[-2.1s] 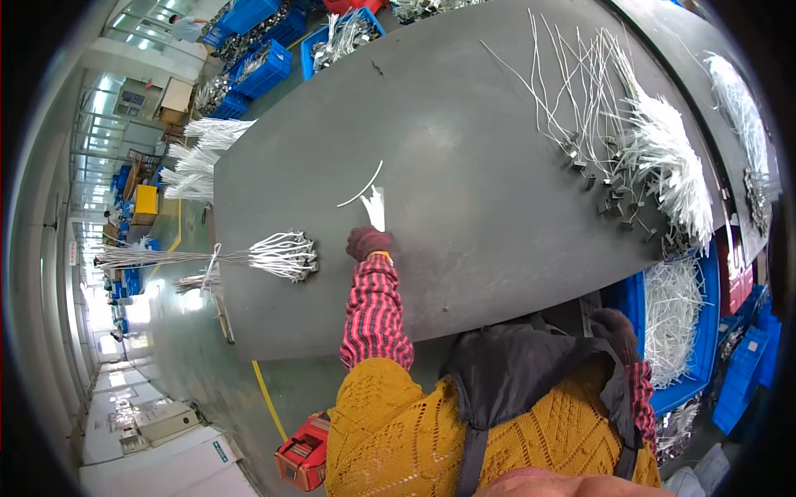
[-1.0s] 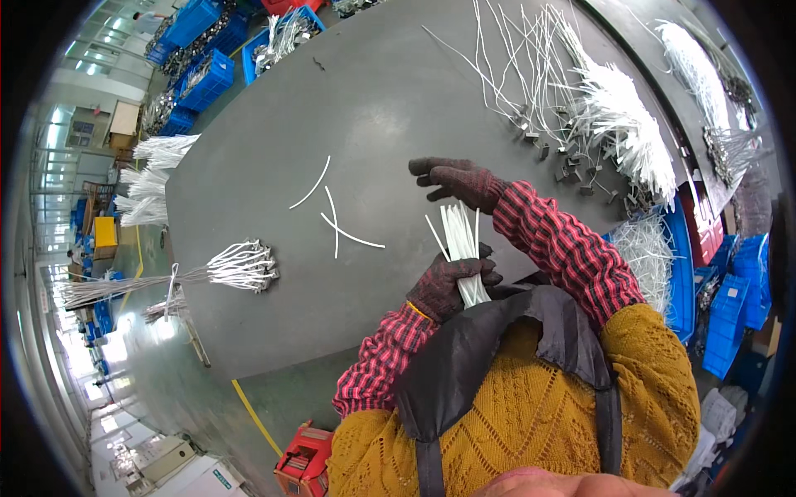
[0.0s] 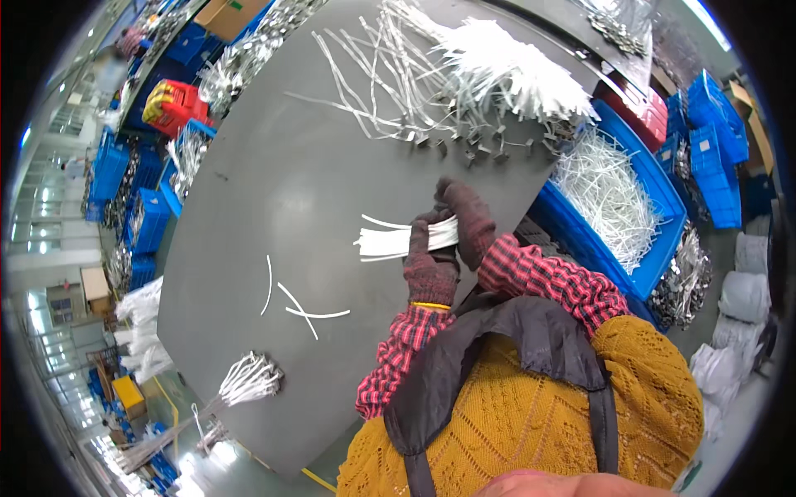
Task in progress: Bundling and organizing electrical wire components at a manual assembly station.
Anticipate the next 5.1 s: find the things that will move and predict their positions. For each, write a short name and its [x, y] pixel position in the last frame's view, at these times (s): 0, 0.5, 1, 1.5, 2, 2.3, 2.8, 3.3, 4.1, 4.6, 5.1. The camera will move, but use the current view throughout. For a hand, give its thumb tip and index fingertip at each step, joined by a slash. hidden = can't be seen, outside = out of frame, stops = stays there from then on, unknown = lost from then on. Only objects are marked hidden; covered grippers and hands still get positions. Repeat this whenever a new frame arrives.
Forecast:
bundle of white sleeves: [405, 239] [440, 268] [465, 234] [497, 188] [517, 197] [468, 193] [454, 200] [384, 225] [489, 188] [461, 184] [460, 204]
white wire with metal clip: hidden hidden [512, 172] [523, 172] [575, 256] [547, 239] [437, 185] [368, 179] stops
white wire with metal clip: hidden hidden hidden hidden hidden hidden hidden hidden [554, 244] [551, 242] [442, 189]
left hand: [415, 223]/[431, 214] [462, 268]/[464, 269] [499, 249]/[504, 250] [519, 193]/[524, 199] [539, 198]/[544, 198] [493, 186]/[496, 185] [482, 202]/[486, 201] [414, 230]/[416, 233] [512, 186]/[516, 187] [490, 179]/[490, 177] [494, 205]/[496, 208]
right hand: [462, 187]/[443, 185] [529, 159]/[529, 137] [541, 207]/[541, 195] [544, 245]/[541, 246] [630, 366]/[630, 357] [635, 340]/[633, 334] [559, 253]/[555, 231] [484, 175]/[491, 151] [623, 325]/[622, 319] [633, 347]/[632, 339] [548, 243]/[545, 224]

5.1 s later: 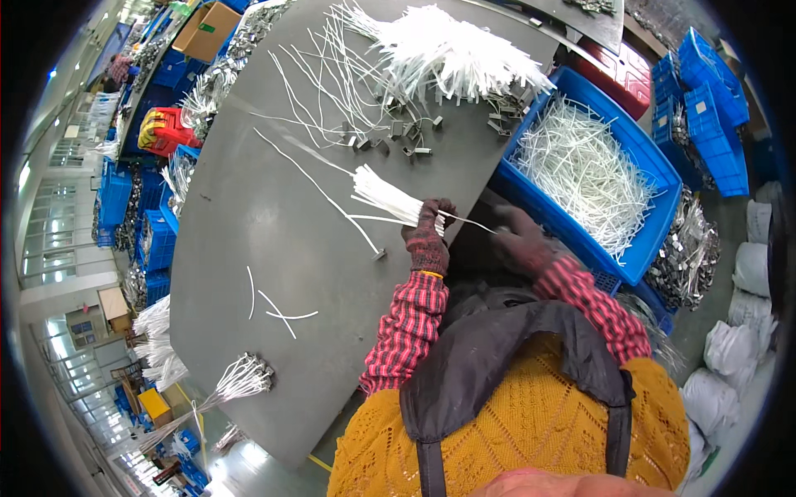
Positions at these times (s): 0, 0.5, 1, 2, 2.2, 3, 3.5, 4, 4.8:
bundle of white sleeves: [398, 203] [337, 234] [404, 191] [380, 180] [393, 185] [345, 211] [431, 177] [409, 182] [377, 186]
white wire with metal clip: [379, 190] [312, 182] stops
white wire with metal clip: hidden hidden [409, 136] [490, 218] [460, 207] [332, 168] stops
white wire with metal clip: hidden hidden hidden hidden hidden [416, 101] [459, 177] [505, 227] [318, 164]
left hand: [434, 199]/[440, 201] [365, 233]/[370, 236] [433, 182]/[437, 184] [400, 168]/[410, 166] [417, 179]/[428, 179] [373, 206]/[377, 207] [459, 175]/[465, 177] [436, 174]/[444, 174] [411, 198]/[414, 205]
right hand: [500, 234]/[501, 212] [433, 129]/[441, 108] [475, 183]/[481, 175] [628, 320]/[626, 316] [600, 295]/[597, 290] [445, 162]/[440, 146] [561, 288]/[562, 284] [633, 340]/[632, 334] [415, 207]/[418, 196]

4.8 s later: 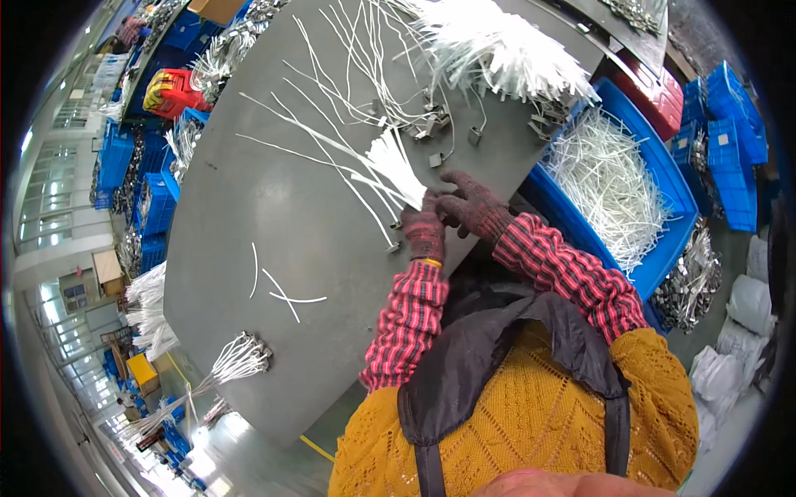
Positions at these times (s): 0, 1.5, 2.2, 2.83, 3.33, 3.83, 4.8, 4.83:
bundle of white sleeves: [402, 176] [427, 171] [400, 187] [433, 179] [465, 184] [419, 173] [336, 201] [343, 194]
white wire with metal clip: hidden [528, 234] [330, 144] hidden hidden hidden hidden hidden
white wire with metal clip: hidden hidden hidden [447, 107] [520, 217] [524, 230] [346, 141] [344, 139]
left hand: [438, 193]/[438, 201] [450, 165]/[463, 165] [434, 195]/[440, 202] [456, 198]/[458, 197] [488, 186]/[499, 188] [447, 167]/[458, 167] [364, 213]/[371, 220] [369, 207]/[375, 214]
right hand: [441, 204]/[443, 191] [628, 347]/[629, 338] [446, 214]/[446, 190] [479, 201]/[474, 192] [609, 316]/[607, 308] [631, 338]/[631, 327] [419, 212]/[424, 194] [421, 213]/[425, 195]

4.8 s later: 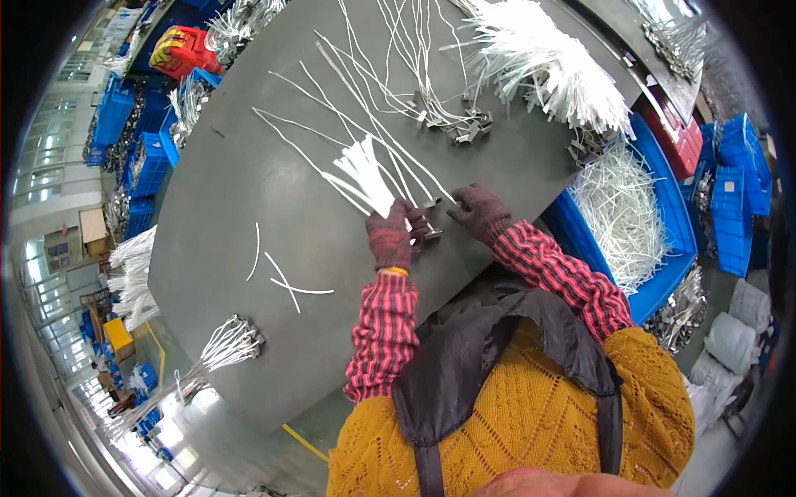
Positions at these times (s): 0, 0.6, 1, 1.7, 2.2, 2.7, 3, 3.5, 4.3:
bundle of white sleeves: [374, 185] [380, 179] [313, 253] [446, 173] [474, 188] [418, 179] [423, 188] [398, 204] [398, 187]
white wire with metal clip: [382, 127] [361, 129] [363, 141] hidden hidden hidden hidden hidden hidden
white wire with metal clip: hidden hidden hidden [485, 144] [531, 232] [526, 251] [512, 251] [349, 180] [334, 171]
left hand: [401, 203]/[406, 211] [415, 201]/[419, 207] [336, 243]/[344, 239] [477, 175]/[487, 177] [493, 185]/[502, 188] [443, 173]/[451, 171] [448, 189]/[457, 187] [428, 198]/[445, 198] [431, 195]/[438, 198]
right hand: [450, 216]/[455, 198] [456, 208]/[456, 187] [465, 153]/[471, 127] [511, 264]/[512, 253] [595, 317]/[595, 315] [620, 348]/[621, 341] [601, 320]/[599, 311] [464, 210]/[470, 188] [509, 189]/[509, 176]

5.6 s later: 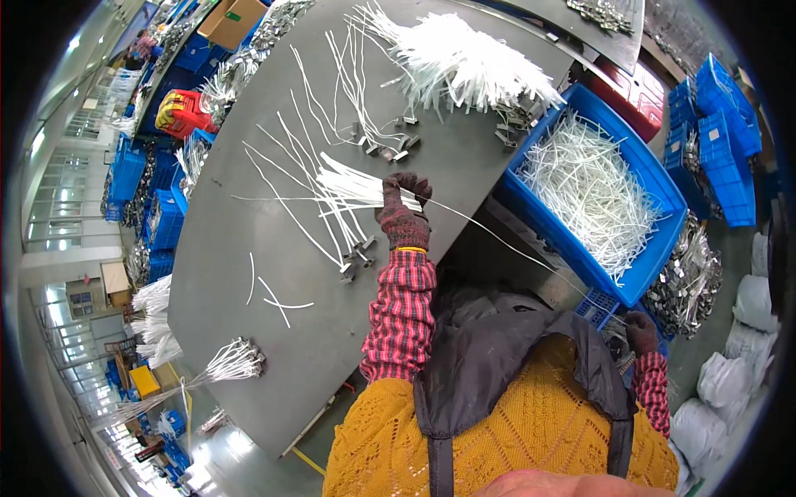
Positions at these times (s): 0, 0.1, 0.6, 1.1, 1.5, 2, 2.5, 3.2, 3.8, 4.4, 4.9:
bundle of white sleeves: [368, 189] [361, 192] [372, 206] [314, 227] [387, 186] [382, 187] [379, 190] [325, 225] [383, 190] [405, 179] [379, 179]
white wire with metal clip: [483, 227] [478, 230] [324, 178] [321, 166] [321, 166] hidden hidden hidden hidden hidden hidden
white wire with metal clip: hidden hidden hidden [359, 102] [402, 139] [480, 230] [448, 218] [313, 174] [313, 174] hidden hidden
white wire with metal clip: hidden hidden hidden hidden hidden hidden hidden hidden [390, 121] [488, 214] [483, 213]
left hand: [386, 179]/[398, 177] [382, 181]/[394, 178] [408, 208]/[415, 208] [339, 220]/[345, 225] [409, 186]/[416, 187] [402, 178]/[412, 176] [394, 188]/[405, 185] [349, 224]/[355, 227] [394, 186]/[402, 185] [424, 172]/[435, 170] [389, 174]/[400, 172]
right hand: [630, 326]/[628, 316] [630, 324]/[627, 313] [434, 219]/[428, 194] [417, 172]/[408, 164] [440, 232]/[439, 224] [613, 334]/[615, 327] [575, 295]/[575, 279] [409, 164]/[409, 134] [442, 227]/[438, 219] [609, 329]/[611, 322] [612, 326]/[612, 320]

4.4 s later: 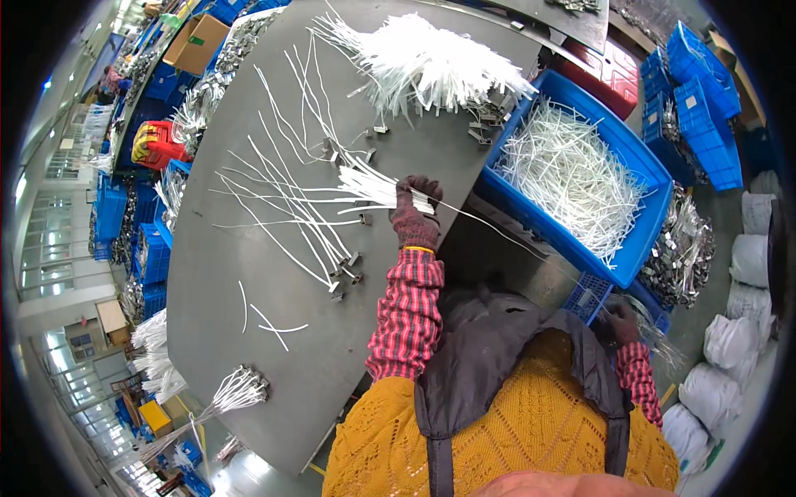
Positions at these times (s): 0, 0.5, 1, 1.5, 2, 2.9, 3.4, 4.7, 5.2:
bundle of white sleeves: [384, 190] [357, 194] [360, 210] [341, 222] [293, 271] [349, 205] [334, 213] [303, 222] [317, 224]
white wire with metal clip: [473, 216] [467, 216] [351, 205] [272, 211] [278, 218] hidden hidden hidden hidden
white wire with metal clip: hidden hidden hidden hidden [316, 111] [446, 226] [450, 237] [267, 206] [279, 193]
left hand: [402, 180]/[413, 177] [368, 188]/[379, 184] [383, 204]/[398, 205] [370, 228]/[375, 229] [309, 262]/[319, 258] [362, 195]/[374, 190] [349, 201]/[362, 195] [325, 214]/[333, 216] [338, 230]/[341, 228]
right hand: [608, 315]/[610, 308] [611, 311]/[611, 304] [489, 251]/[490, 226] [391, 223]/[386, 201] [364, 183]/[357, 167] [587, 302]/[585, 297] [599, 300]/[597, 291] [364, 225]/[366, 217] [359, 226]/[357, 214]

